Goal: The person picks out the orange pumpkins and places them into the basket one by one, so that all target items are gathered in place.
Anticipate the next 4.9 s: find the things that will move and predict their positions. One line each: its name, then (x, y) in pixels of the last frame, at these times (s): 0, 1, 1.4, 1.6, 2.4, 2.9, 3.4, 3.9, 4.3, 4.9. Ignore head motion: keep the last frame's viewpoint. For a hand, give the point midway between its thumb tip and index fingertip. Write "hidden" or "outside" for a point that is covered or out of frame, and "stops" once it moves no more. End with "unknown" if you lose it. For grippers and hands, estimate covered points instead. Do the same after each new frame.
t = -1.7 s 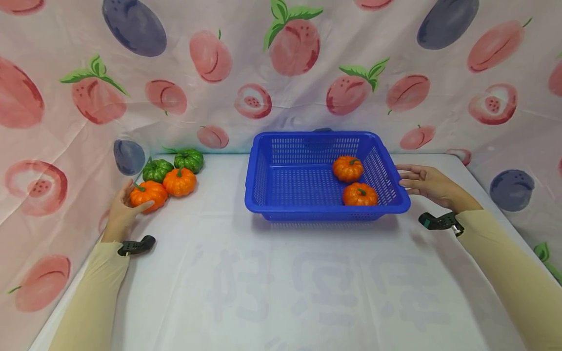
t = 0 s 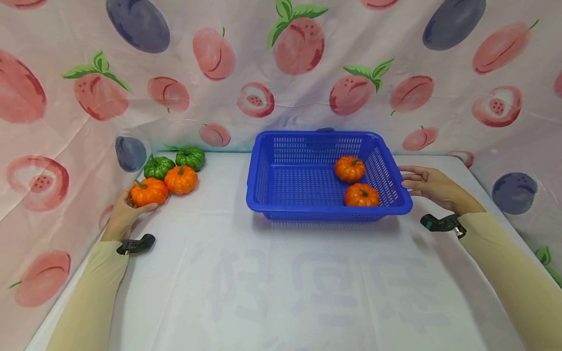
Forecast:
small orange pumpkin: hidden hidden hidden (149, 193) (148, 194) (147, 194) (144, 191) (144, 188) (144, 186) (140, 180)

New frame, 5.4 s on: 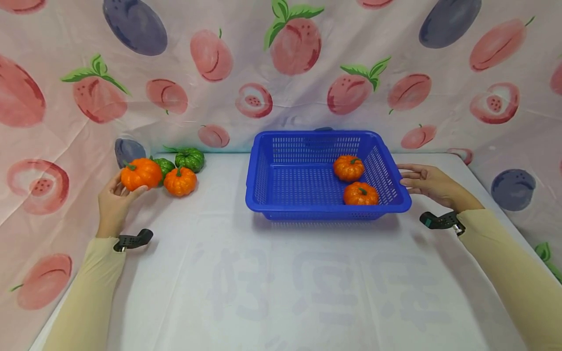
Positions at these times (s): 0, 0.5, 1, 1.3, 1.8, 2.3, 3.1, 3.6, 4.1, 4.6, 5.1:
small orange pumpkin: (141, 175) (143, 168) (149, 163) (154, 161) (166, 154) (179, 146) (195, 140) (203, 139) (219, 134) (234, 126) (247, 120)
left hand: (140, 177) (142, 169) (147, 164) (152, 162) (164, 155) (176, 147) (192, 140) (200, 138) (214, 133) (230, 125) (242, 119)

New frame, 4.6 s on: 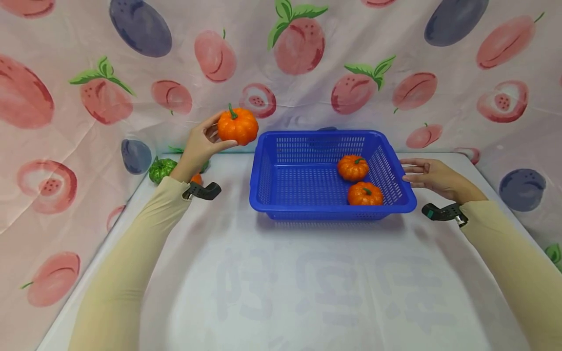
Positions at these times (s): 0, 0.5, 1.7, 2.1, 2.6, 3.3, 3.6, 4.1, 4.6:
small orange pumpkin: (238, 127) (251, 120) (287, 125) (301, 131) (316, 140) (329, 153) (331, 156) (333, 162) (335, 167)
left hand: (234, 126) (246, 119) (284, 124) (298, 131) (312, 138) (325, 150) (328, 153) (331, 159) (332, 163)

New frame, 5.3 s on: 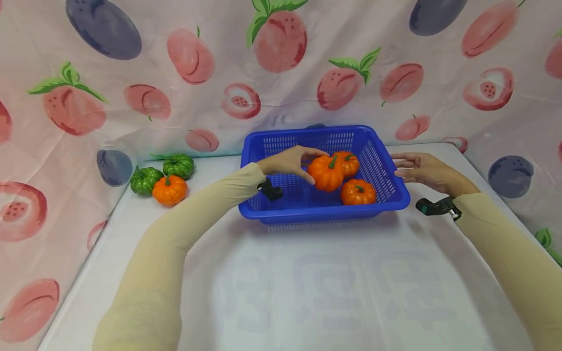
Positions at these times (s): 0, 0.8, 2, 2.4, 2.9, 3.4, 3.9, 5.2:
small orange pumpkin: (327, 173) (326, 184) (324, 192) (324, 193) stops
left hand: (324, 169) (325, 179) (324, 189) (323, 190) (322, 193) (320, 194) (318, 192) (316, 183)

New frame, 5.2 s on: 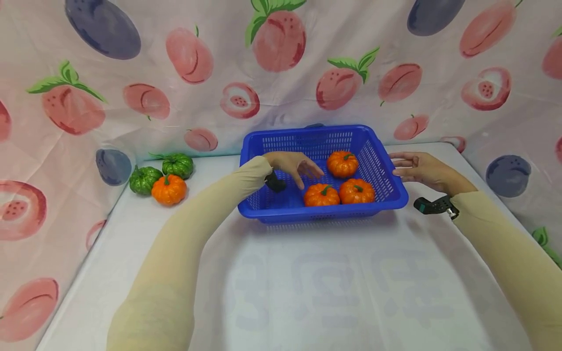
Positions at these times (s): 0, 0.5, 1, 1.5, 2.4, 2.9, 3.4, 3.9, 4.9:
left hand: (315, 182) (311, 175) (305, 172) (296, 166) (276, 149) (260, 144) (240, 143) (217, 146) (184, 158)

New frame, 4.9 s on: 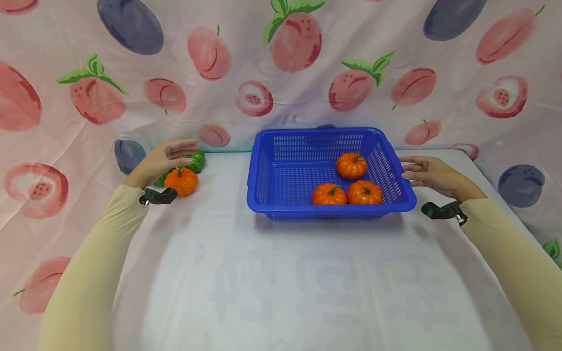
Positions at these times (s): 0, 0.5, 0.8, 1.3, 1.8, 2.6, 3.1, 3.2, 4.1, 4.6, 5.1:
left hand: (198, 152) (190, 155) (187, 159) (179, 163) (174, 169) (176, 174) (176, 175) (176, 175) (180, 178) stops

